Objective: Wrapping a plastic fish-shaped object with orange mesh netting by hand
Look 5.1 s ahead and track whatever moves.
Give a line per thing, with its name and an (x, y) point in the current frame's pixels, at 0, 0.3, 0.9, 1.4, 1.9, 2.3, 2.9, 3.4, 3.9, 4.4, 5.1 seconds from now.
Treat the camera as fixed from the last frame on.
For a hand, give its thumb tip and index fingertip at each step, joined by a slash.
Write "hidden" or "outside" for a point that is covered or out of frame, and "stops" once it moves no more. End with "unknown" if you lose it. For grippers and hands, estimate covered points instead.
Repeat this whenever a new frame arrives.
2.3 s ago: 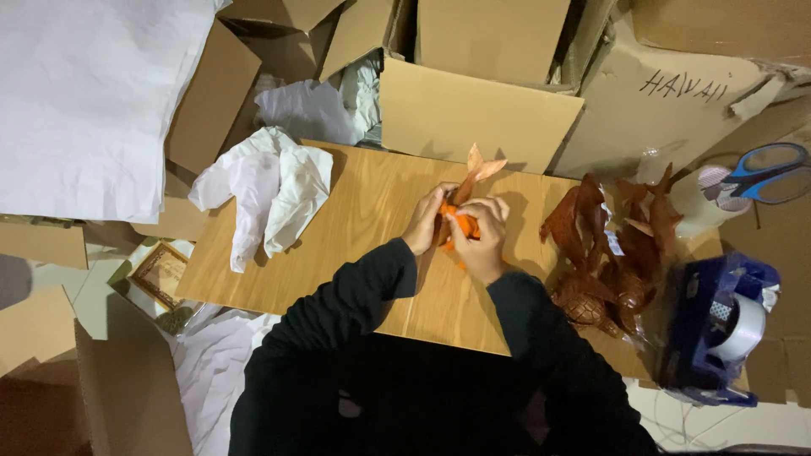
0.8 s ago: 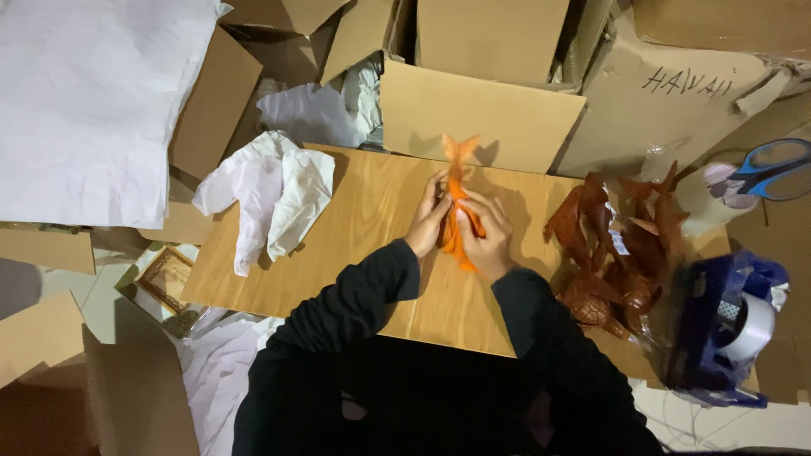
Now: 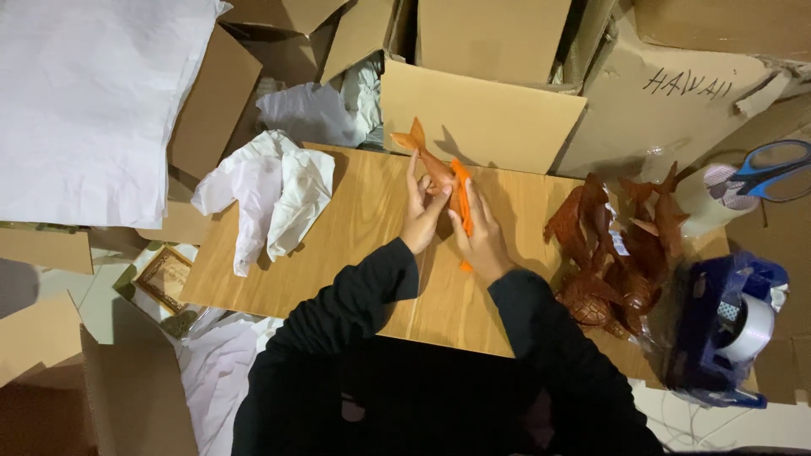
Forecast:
brown carved dolphin figurine: (438, 172) (442, 179) (454, 180) (452, 192) (442, 179) (429, 172) (430, 187) (419, 199) (426, 212) (436, 215) (440, 225)
orange cloth: (463, 203) (476, 209) (488, 219) (483, 216) (485, 216) (483, 218) (467, 218) (470, 221) (446, 212) (460, 227) (483, 225)
left hand: (447, 187)/(416, 155) (459, 195)/(445, 157) (461, 197)/(439, 164) (463, 203)/(450, 171) (454, 189)/(433, 165) (440, 176)/(418, 158) (444, 184)/(436, 174) (417, 183)/(421, 161) (420, 169)/(453, 162) (446, 190)/(453, 205) (445, 214)/(479, 192)
right hand: (451, 212)/(465, 179) (463, 207)/(473, 186) (476, 198)/(495, 190) (454, 218)/(472, 182) (465, 206)/(480, 191) (473, 204)/(479, 195) (456, 218)/(463, 198) (457, 232)/(475, 201) (445, 225)/(442, 198) (463, 207)/(455, 186) (492, 192)/(499, 177)

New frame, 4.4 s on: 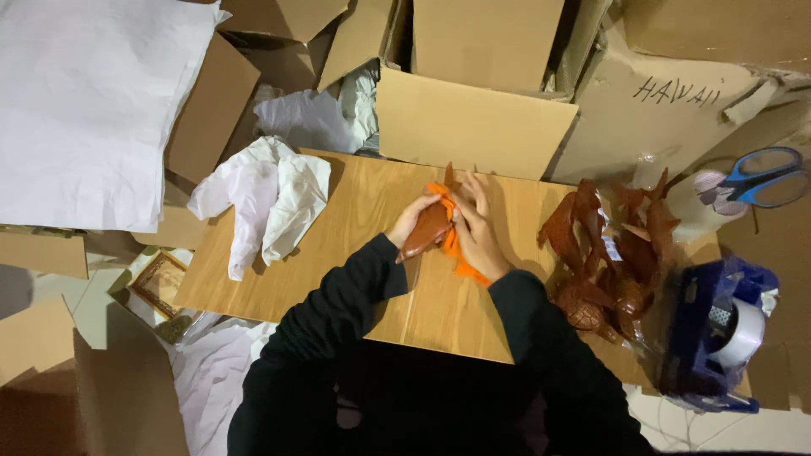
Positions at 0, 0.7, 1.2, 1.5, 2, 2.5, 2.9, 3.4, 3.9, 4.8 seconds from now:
orange cloth: (452, 232) (476, 230) (477, 223) (476, 232) (475, 231) (443, 201) (462, 220) (462, 220) (459, 232) (459, 266)
left hand: (439, 195)/(447, 210) (438, 219)/(472, 198) (436, 211)/(465, 186) (437, 214)/(464, 190) (435, 215)/(469, 192) (441, 204)/(455, 202) (426, 210)/(455, 184) (427, 211)/(455, 186) (427, 201)/(446, 173) (438, 214)/(462, 195)
right hand: (455, 212)/(448, 192) (484, 197)/(491, 183) (493, 187)/(480, 177) (480, 194)/(474, 184) (485, 193)/(477, 193) (455, 213)/(440, 202) (473, 209)/(465, 188) (475, 208)/(459, 192) (469, 213)/(464, 211) (458, 212)/(450, 205)

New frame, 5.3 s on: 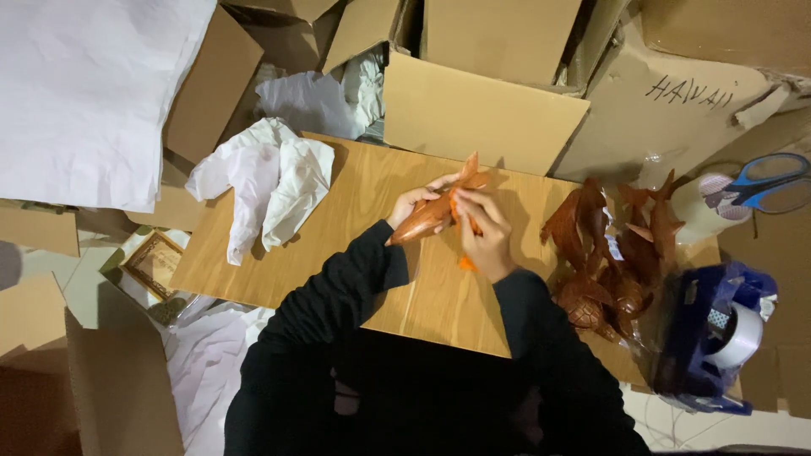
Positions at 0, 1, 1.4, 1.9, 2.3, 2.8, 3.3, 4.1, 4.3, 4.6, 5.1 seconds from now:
orange cloth: (464, 223) (449, 207) (488, 227) (457, 219) (484, 234) (460, 236) (463, 225) (475, 235) (470, 238) (476, 240) (460, 237)
left hand: (434, 195)/(463, 173) (437, 203)/(467, 183) (447, 192)/(473, 172) (431, 185)/(437, 163) (427, 184)/(432, 164) (427, 186)/(430, 164) (441, 189)/(449, 165) (449, 204)/(462, 183) (448, 196)/(460, 169) (448, 197)/(461, 174) (451, 185)/(469, 179)
right hand: (458, 207)/(452, 197) (453, 219)/(443, 212) (503, 184)/(501, 173) (449, 214)/(444, 211) (435, 232)/(427, 231) (445, 222)/(437, 220) (440, 229)/(437, 227) (425, 246)/(414, 250) (416, 257)/(408, 258) (422, 245)/(416, 244) (440, 222)/(437, 218)

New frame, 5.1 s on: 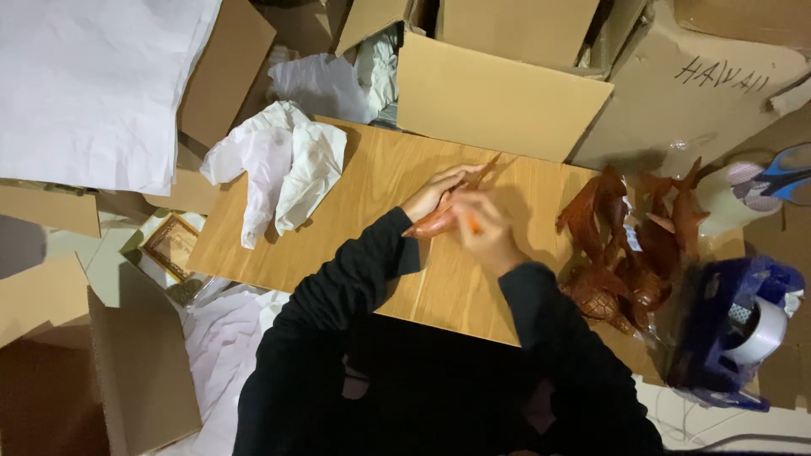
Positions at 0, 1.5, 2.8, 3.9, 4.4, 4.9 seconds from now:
brown carved dolphin figurine: (447, 209) (457, 191) (453, 204) (457, 173) (455, 168) (467, 183)
orange cloth: (473, 224) (504, 234) (502, 218) (484, 219) (497, 207) (488, 225)
left hand: (465, 170)/(484, 165) (473, 157)/(490, 157) (469, 179)/(481, 172) (444, 154)/(454, 149) (463, 160)/(463, 153) (482, 185)/(491, 173)
right hand: (453, 209)/(450, 204) (449, 221)/(447, 220) (520, 168)/(518, 162) (472, 201)/(488, 175) (514, 191)/(522, 157) (496, 192)/(489, 180)

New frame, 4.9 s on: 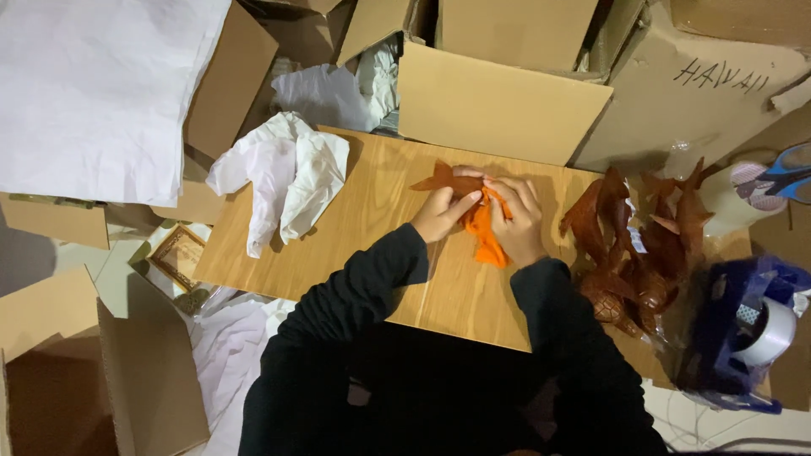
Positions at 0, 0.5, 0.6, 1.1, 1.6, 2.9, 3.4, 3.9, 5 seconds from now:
brown carved dolphin figurine: (463, 185) (453, 173) (455, 175) (468, 177) (481, 183) (451, 139) (428, 148) (478, 168) (482, 185)
orange cloth: (485, 225) (474, 220) (475, 224) (483, 231) (496, 219) (482, 223) (475, 225) (459, 216) (513, 211)
left hand: (478, 186)/(486, 174) (462, 183)/(463, 173) (459, 178)/(465, 179) (469, 174)/(470, 153) (472, 192)/(482, 180) (455, 185)/(473, 162) (448, 159)/(428, 135) (467, 173)/(479, 164) (476, 179)/(486, 188)
right hand: (492, 193)/(484, 181) (462, 206)/(466, 183) (473, 200)/(468, 184) (490, 200)/(481, 199) (508, 182)/(514, 169) (473, 198)/(488, 183) (457, 211)/(475, 200) (465, 206)/(460, 207) (540, 168)/(538, 162)

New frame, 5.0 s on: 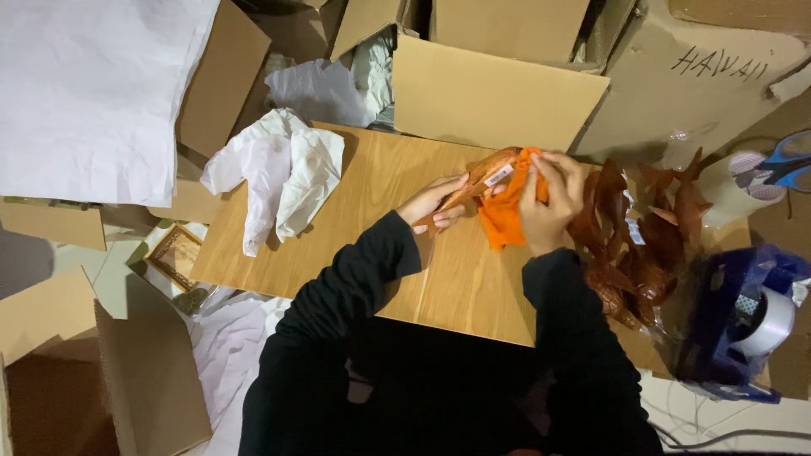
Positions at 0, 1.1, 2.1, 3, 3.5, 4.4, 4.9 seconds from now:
brown carved dolphin figurine: (478, 180) (473, 185) (469, 180) (451, 157) (460, 159) (489, 181) (488, 183)
orange cloth: (508, 206) (488, 218) (494, 213) (505, 225) (471, 219) (507, 211) (506, 213)
left hand: (471, 174)/(481, 183) (469, 177)/(485, 180) (462, 172)/(476, 186) (438, 163)/(467, 166) (447, 161)/(469, 166) (480, 195)/(478, 181) (478, 198)/(477, 172)
right hand: (535, 162)/(533, 156) (493, 184)/(488, 177) (503, 177)/(499, 174) (446, 212)/(442, 208) (450, 209)/(447, 204) (543, 159)/(533, 158) (536, 157)/(523, 163)

